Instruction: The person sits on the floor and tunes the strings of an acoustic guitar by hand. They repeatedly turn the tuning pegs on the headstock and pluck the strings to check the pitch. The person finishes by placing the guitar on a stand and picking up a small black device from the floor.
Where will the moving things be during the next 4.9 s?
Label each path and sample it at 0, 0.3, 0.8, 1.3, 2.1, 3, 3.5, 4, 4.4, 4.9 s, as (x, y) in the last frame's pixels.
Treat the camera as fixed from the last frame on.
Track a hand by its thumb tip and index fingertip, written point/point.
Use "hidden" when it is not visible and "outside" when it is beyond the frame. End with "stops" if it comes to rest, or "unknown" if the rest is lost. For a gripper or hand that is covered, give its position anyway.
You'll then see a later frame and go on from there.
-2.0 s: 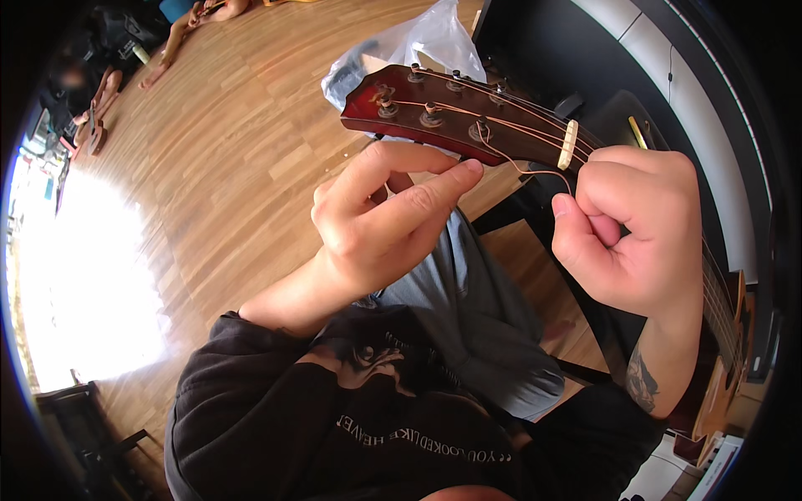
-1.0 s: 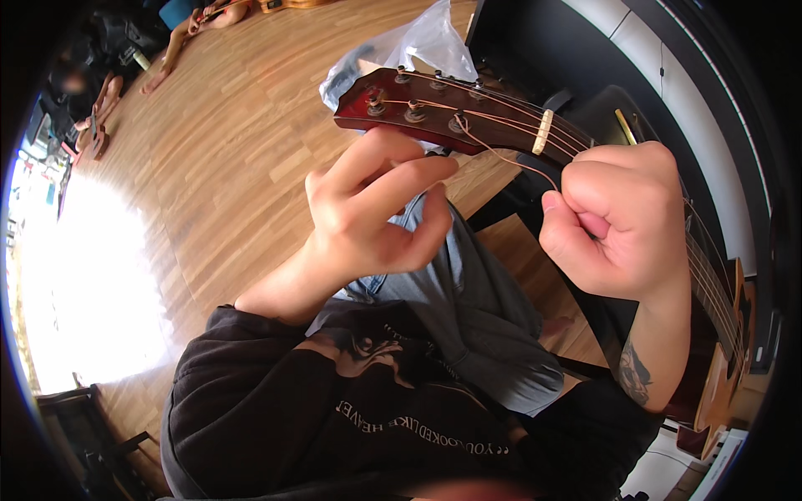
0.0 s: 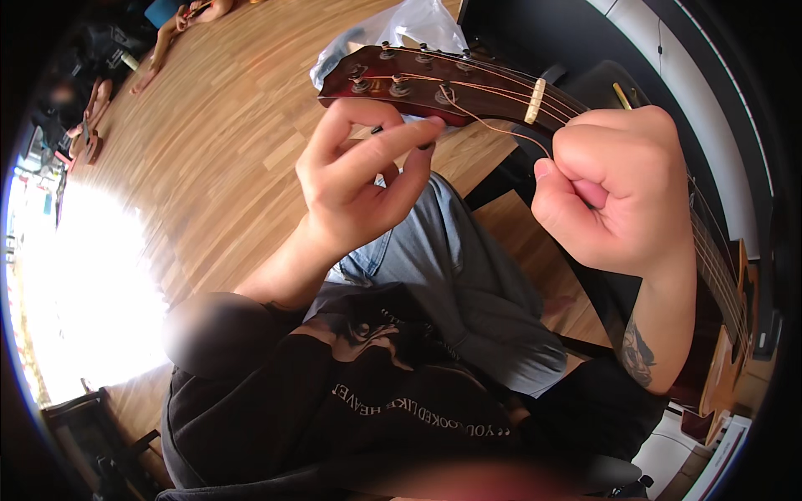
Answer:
acoustic guitar: (491, 94) (489, 91) (489, 82) (487, 91) (476, 83) (481, 87) (482, 88) (476, 87) stops
left hand: (404, 136)/(435, 122) (451, 156)/(433, 113) (408, 144)/(437, 145) (424, 139)/(431, 126) (407, 146)/(448, 111) (439, 155)/(410, 130) (424, 137)/(422, 121) (421, 138)/(411, 118) (417, 145)/(397, 133) (445, 158)/(431, 147)
right hand: (558, 162)/(620, 196) (554, 161)/(616, 194) (557, 155)/(611, 185) (554, 162)/(616, 195) (533, 144)/(596, 180) (543, 143)/(596, 183) (542, 143)/(592, 181) (535, 140)/(577, 173) (537, 141)/(576, 172) (527, 141)/(567, 164)

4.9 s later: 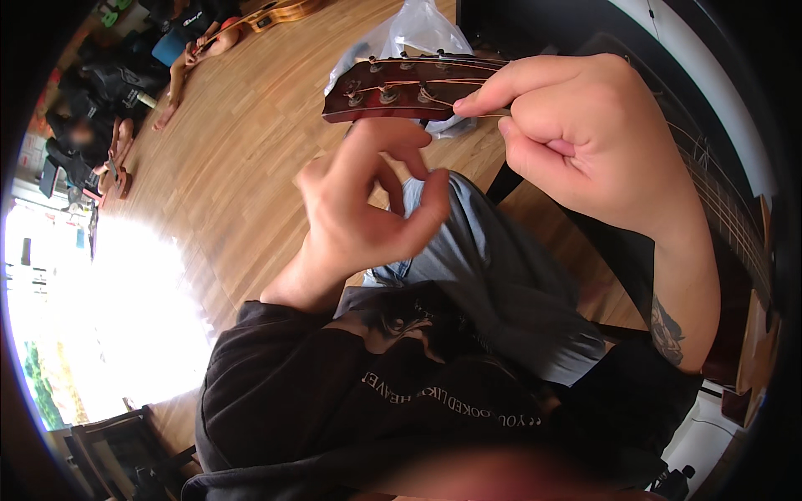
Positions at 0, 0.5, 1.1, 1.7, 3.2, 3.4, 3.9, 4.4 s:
acoustic guitar: (457, 83) (443, 84) (701, 182) (451, 77) (436, 79) (447, 77) (443, 73) (452, 77)
left hand: (448, 152)/(433, 144) (408, 145)/(413, 128) (390, 133)/(398, 120) (409, 139)/(425, 127) (427, 142)/(423, 129) (433, 150)/(430, 132) (418, 145)/(409, 126) (419, 136)/(409, 125)
right hand: (514, 121)/(556, 137) (514, 130)/(547, 142) (495, 120)/(504, 126) (514, 111)/(557, 133) (513, 115)/(552, 131) (515, 116)/(557, 131) (508, 116)/(544, 129) (516, 114)/(565, 134)

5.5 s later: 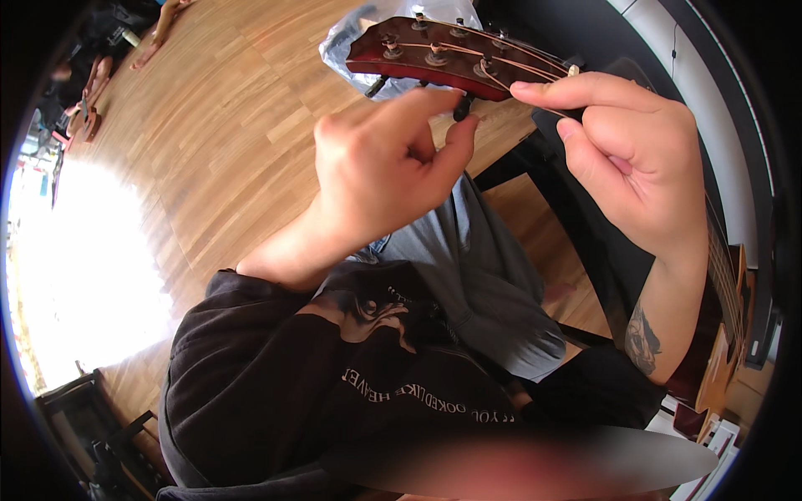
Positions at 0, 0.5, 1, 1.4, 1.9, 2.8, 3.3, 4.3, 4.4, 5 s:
acoustic guitar: (516, 66) (515, 67) (523, 71) (521, 70) (515, 74) (518, 72) (516, 70) (531, 74) stops
left hand: (464, 119)/(456, 98) (469, 121)/(454, 102) (476, 116)/(453, 107) (467, 109)/(446, 112) (470, 111)/(442, 111) (495, 126)/(478, 121) (480, 117)/(469, 109) (470, 119)/(448, 97) (466, 118)/(455, 99) (469, 116)/(467, 92)
right hand: (578, 124)/(624, 162) (576, 127)/(625, 163) (574, 113)/(629, 157) (558, 116)/(615, 157) (564, 116)/(610, 150) (573, 113)/(624, 153) (572, 111)/(623, 152) (561, 112)/(615, 158) (567, 113)/(616, 154) (564, 114)/(611, 149)

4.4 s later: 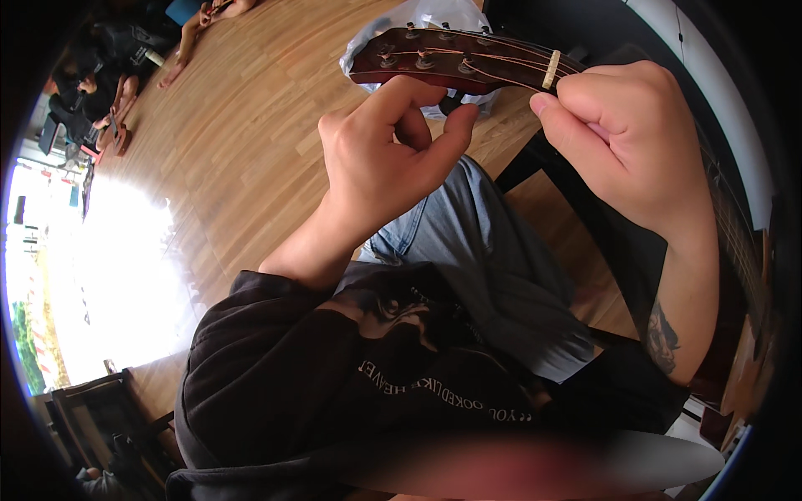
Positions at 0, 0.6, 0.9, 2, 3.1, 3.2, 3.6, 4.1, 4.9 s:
left hand: (457, 115)/(443, 98) (459, 113)/(452, 90) (454, 117)/(470, 104) (459, 111)/(448, 102) (454, 110)/(452, 102) (455, 111)/(449, 105) (463, 112)/(443, 110) (465, 110)/(448, 96) (463, 113)/(444, 97)

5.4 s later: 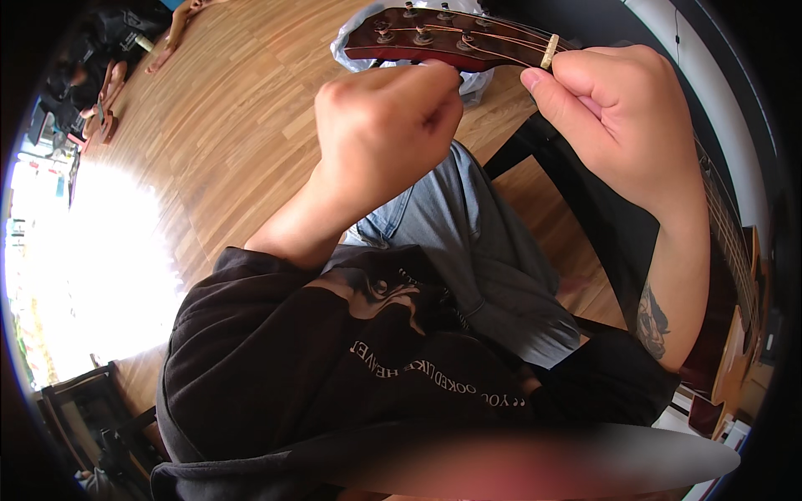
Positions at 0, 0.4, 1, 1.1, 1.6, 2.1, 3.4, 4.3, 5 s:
left hand: (465, 95)/(458, 90) (466, 83)/(429, 82) (474, 92)/(432, 105) (459, 75)/(439, 103) (425, 65)/(447, 108) (460, 80)/(455, 89) (466, 92)/(462, 119) (442, 60)/(469, 91) (443, 62)/(467, 105)
right hand: (532, 76)/(580, 102) (535, 84)/(606, 114) (540, 60)/(606, 107) (541, 62)/(602, 107) (533, 65)/(589, 104) (532, 65)/(583, 102) (532, 66)/(581, 101) (530, 66)/(586, 105) (546, 62)/(594, 101)

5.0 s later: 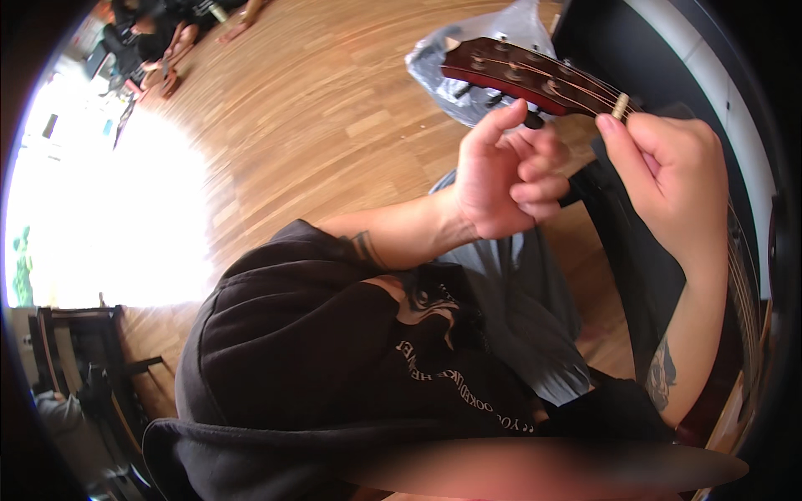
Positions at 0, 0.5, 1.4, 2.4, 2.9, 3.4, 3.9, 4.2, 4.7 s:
left hand: (520, 100)/(537, 144) (536, 96)/(518, 138) (518, 97)/(525, 141) (529, 92)/(514, 141) (515, 96)/(517, 145) (514, 103)/(531, 127) (520, 100)/(523, 140) stops

